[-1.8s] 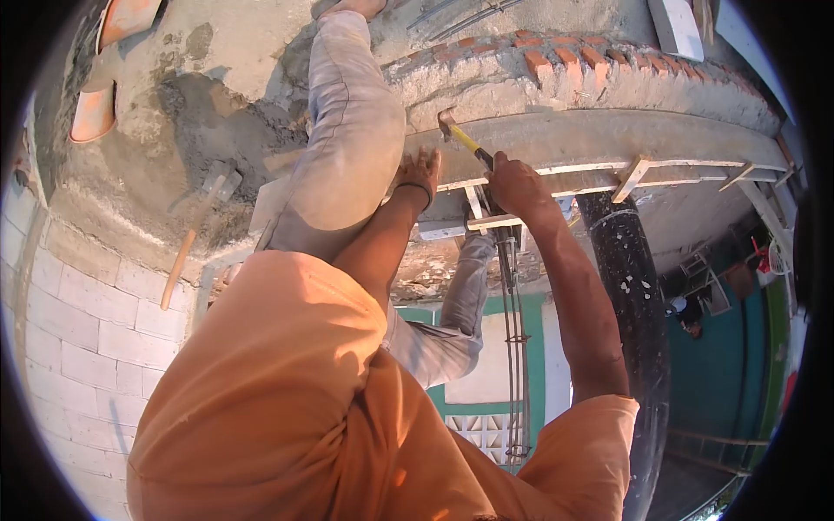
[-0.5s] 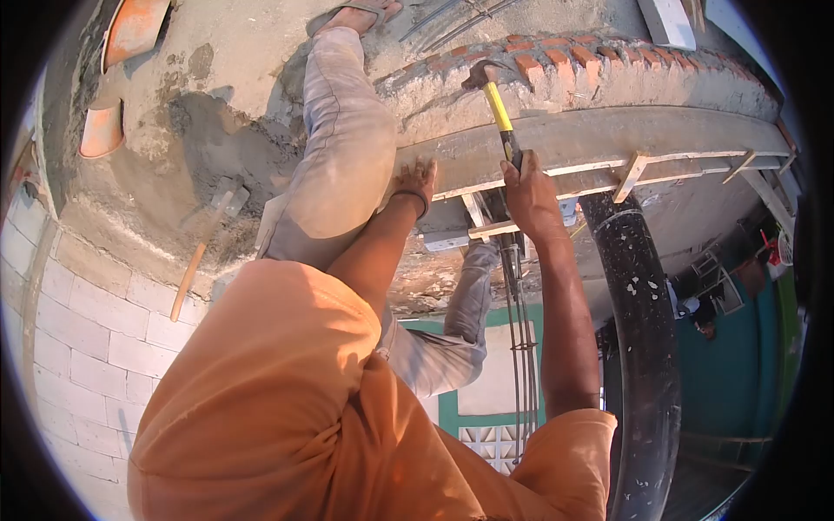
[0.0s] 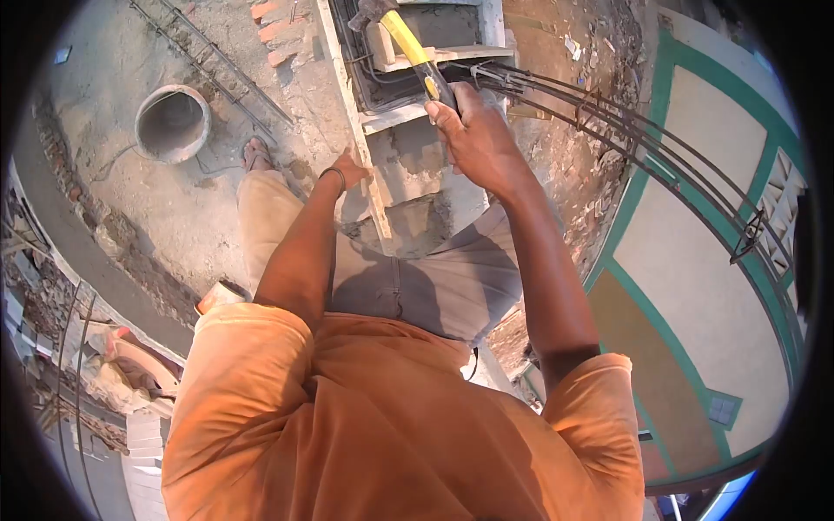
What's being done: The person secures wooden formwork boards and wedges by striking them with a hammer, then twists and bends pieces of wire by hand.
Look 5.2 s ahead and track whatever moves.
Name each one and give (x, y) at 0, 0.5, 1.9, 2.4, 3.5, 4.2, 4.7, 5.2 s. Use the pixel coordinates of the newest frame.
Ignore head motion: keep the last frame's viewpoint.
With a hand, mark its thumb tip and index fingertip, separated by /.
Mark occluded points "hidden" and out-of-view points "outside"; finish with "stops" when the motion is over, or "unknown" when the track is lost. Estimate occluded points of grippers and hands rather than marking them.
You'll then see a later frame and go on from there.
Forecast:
claw hammer with yellow and black handle: (414, 55) (477, 60) (285, 136) (317, 145) (513, 207) (559, 300) (483, 246) (464, 231)
left hand: (370, 173)/(346, 143) (373, 179)/(348, 160) (381, 162)/(362, 152) (369, 161)/(357, 154) (181, 173)/(156, 170) (197, 199)/(190, 173) (388, 134)/(389, 120) (388, 125)/(388, 125)
right hand: (434, 108)/(446, 107) (483, 113)/(482, 113) (300, 130)/(305, 116) (324, 133)/(329, 124) (493, 282)/(511, 278) (564, 295)/(559, 291) (480, 245)/(475, 243) (456, 234)/(452, 231)

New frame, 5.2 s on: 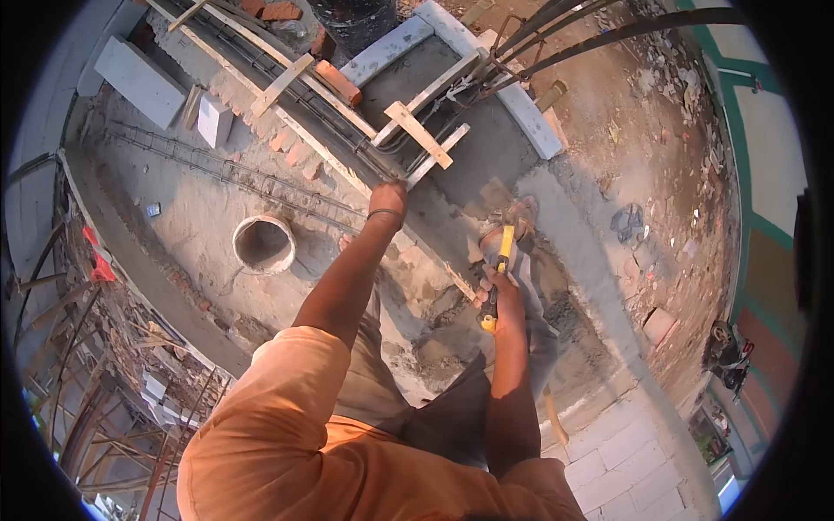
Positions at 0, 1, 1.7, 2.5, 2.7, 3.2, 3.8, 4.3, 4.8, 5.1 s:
claw hammer with yellow and black handle: (502, 264) (604, 325) (423, 352) (293, 351) (302, 360) (312, 357) (331, 356) (328, 267) (333, 177) (333, 180)
left hand: (400, 190)/(403, 189) (308, 344)/(305, 336) (285, 335)/(281, 324) (297, 334)/(304, 349) (305, 344)/(311, 358) (316, 340)/(321, 354) (338, 337)/(342, 350) (335, 249)/(336, 252) (336, 158)/(338, 164) (336, 160)/(335, 166)
right hand: (492, 271)/(489, 269) (597, 337)/(591, 328) (516, 411)/(513, 411) (404, 199)/(410, 209) (414, 169)/(426, 181) (402, 170)/(407, 178) (401, 169)/(402, 181) (515, 122)/(517, 119) (501, 74)/(497, 67) (496, 69)/(492, 61)

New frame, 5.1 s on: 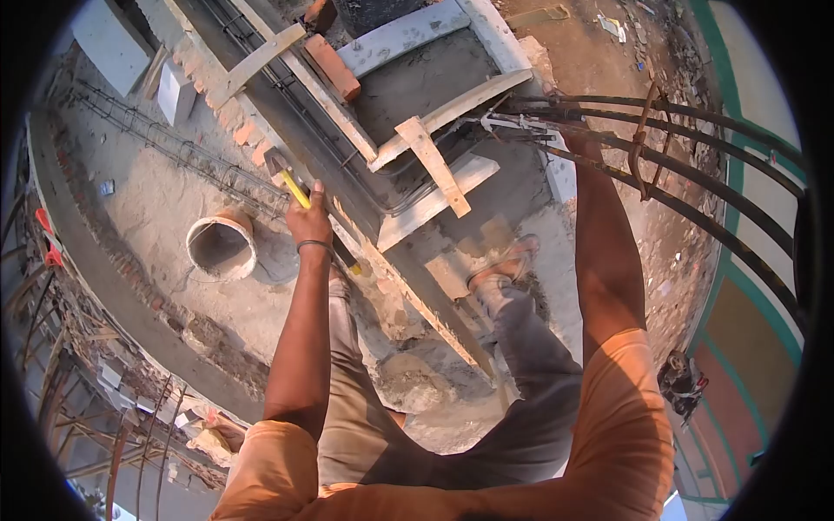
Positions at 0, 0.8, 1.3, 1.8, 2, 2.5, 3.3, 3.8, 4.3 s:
claw hammer with yellow and black handle: (310, 210) (306, 205) (307, 205) (220, 318) (204, 352) (194, 443) (535, 450) (562, 427) (581, 409)
left hand: (318, 183)/(314, 189) (318, 183)/(317, 194) (318, 183)/(318, 191) (232, 330)/(227, 330) (213, 368)/(204, 364) (214, 463)/(199, 434) (179, 376)/(172, 360) (235, 365)/(238, 348) (578, 392)/(566, 369)
right hand: (547, 99)/(541, 86) (548, 84)/(533, 64) (570, 134)/(570, 115) (522, 435)/(521, 433) (481, 437)/(480, 434) outside (555, 443)/(551, 441) (407, 450)/(405, 452) (582, 402)/(579, 404)

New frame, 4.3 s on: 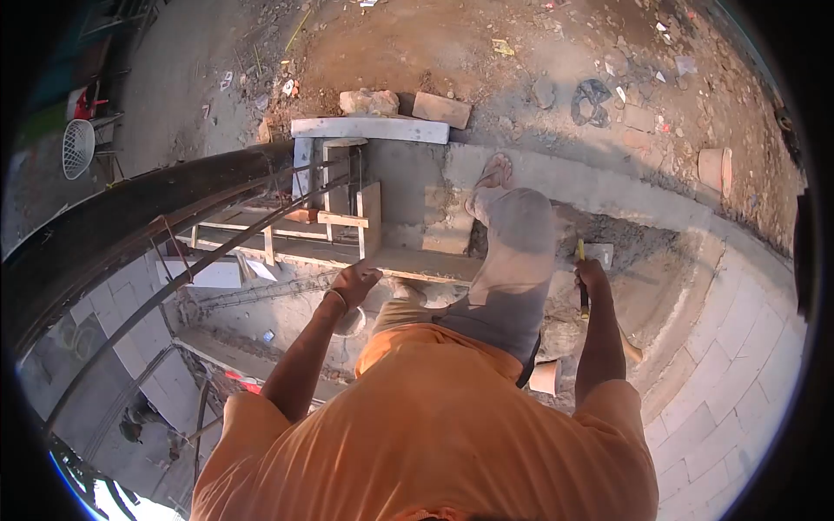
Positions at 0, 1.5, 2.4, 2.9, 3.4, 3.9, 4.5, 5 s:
claw hammer with yellow and black handle: (581, 270) outside (349, 99) (347, 101) (349, 101) (357, 100) (353, 100) (326, 55)
left hand: (376, 274)/(373, 267) (343, 116)/(353, 120) (341, 140)/(346, 148) stops
right hand: (575, 263)/(574, 267) outside (352, 87)/(355, 92) (349, 89)/(354, 93) (352, 87)/(355, 92) (360, 85)/(362, 88) (357, 85)/(357, 93) (341, 38)/(340, 38)

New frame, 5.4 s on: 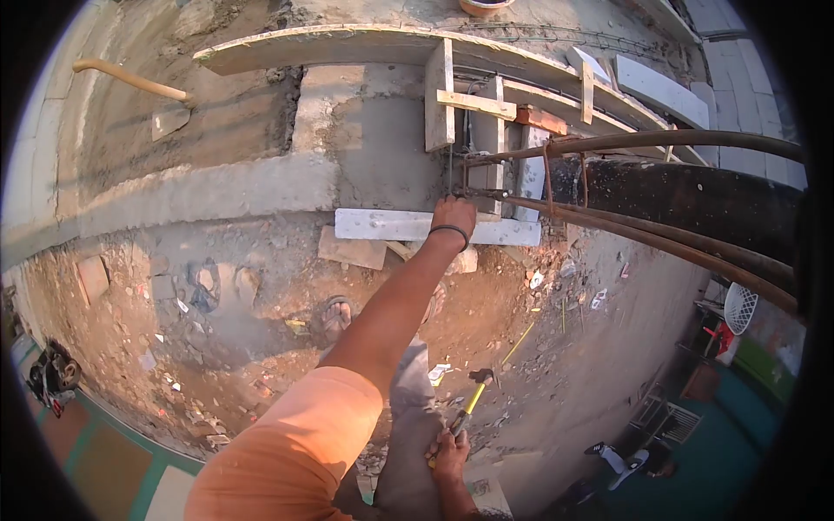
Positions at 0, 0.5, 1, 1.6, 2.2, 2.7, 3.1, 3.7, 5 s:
claw hammer with yellow and black handle: (469, 408) (488, 386) (475, 379) (476, 369) (479, 364) (482, 362) (482, 365) (478, 365) (452, 381)
left hand: (472, 217)/(464, 215) (467, 214)/(465, 214) (477, 218)/(466, 212) (475, 218)/(466, 208) (482, 218)/(468, 207) (476, 220)/(467, 210) (477, 221)/(468, 209) (476, 220)/(466, 209) (468, 217)/(472, 189)
right hand: (449, 432)/(450, 427) (467, 413)/(469, 410) (454, 407)/(459, 405) (454, 397)/(462, 398) (458, 396)/(465, 391) (462, 392)/(467, 389) (462, 397)/(467, 393) (462, 394)/(465, 392) (433, 408)/(437, 403)

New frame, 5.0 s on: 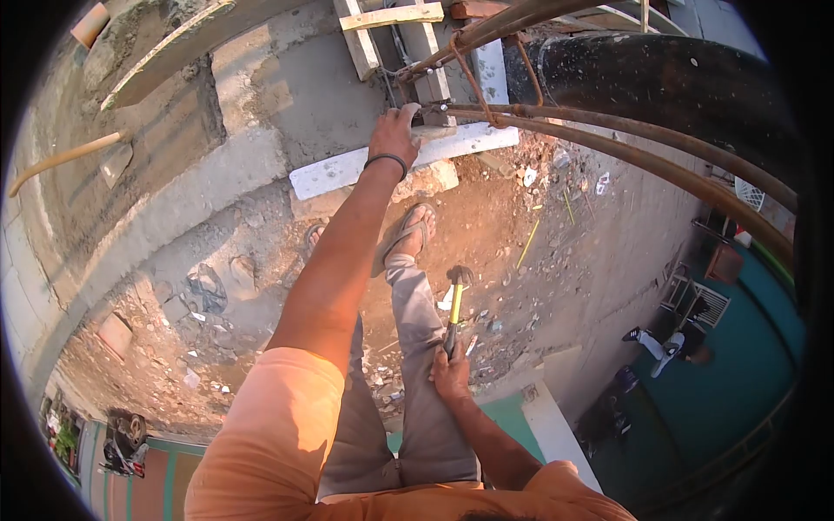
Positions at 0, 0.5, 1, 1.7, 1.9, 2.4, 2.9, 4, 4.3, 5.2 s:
claw hammer with yellow and black handle: (453, 315) (454, 322) (437, 335) (506, 382) (477, 401) (421, 448) (67, 241) (102, 78) outside hidden
left hand: (419, 138)/(413, 107) (420, 140)/(411, 110) (422, 139)/(411, 106) (200, 449)/(202, 449) (217, 432)/(219, 427) (166, 411)/(171, 404) (39, 366)/(44, 359) unknown
right hand: (439, 349)/(445, 341) (435, 356)/(439, 349) (417, 365)/(420, 361) (485, 404)/(484, 409) (468, 415)/(471, 423) (380, 429)/(397, 442) (81, 312)/(98, 339) (84, 114)/(93, 117) (123, 25)/(126, 28) unknown

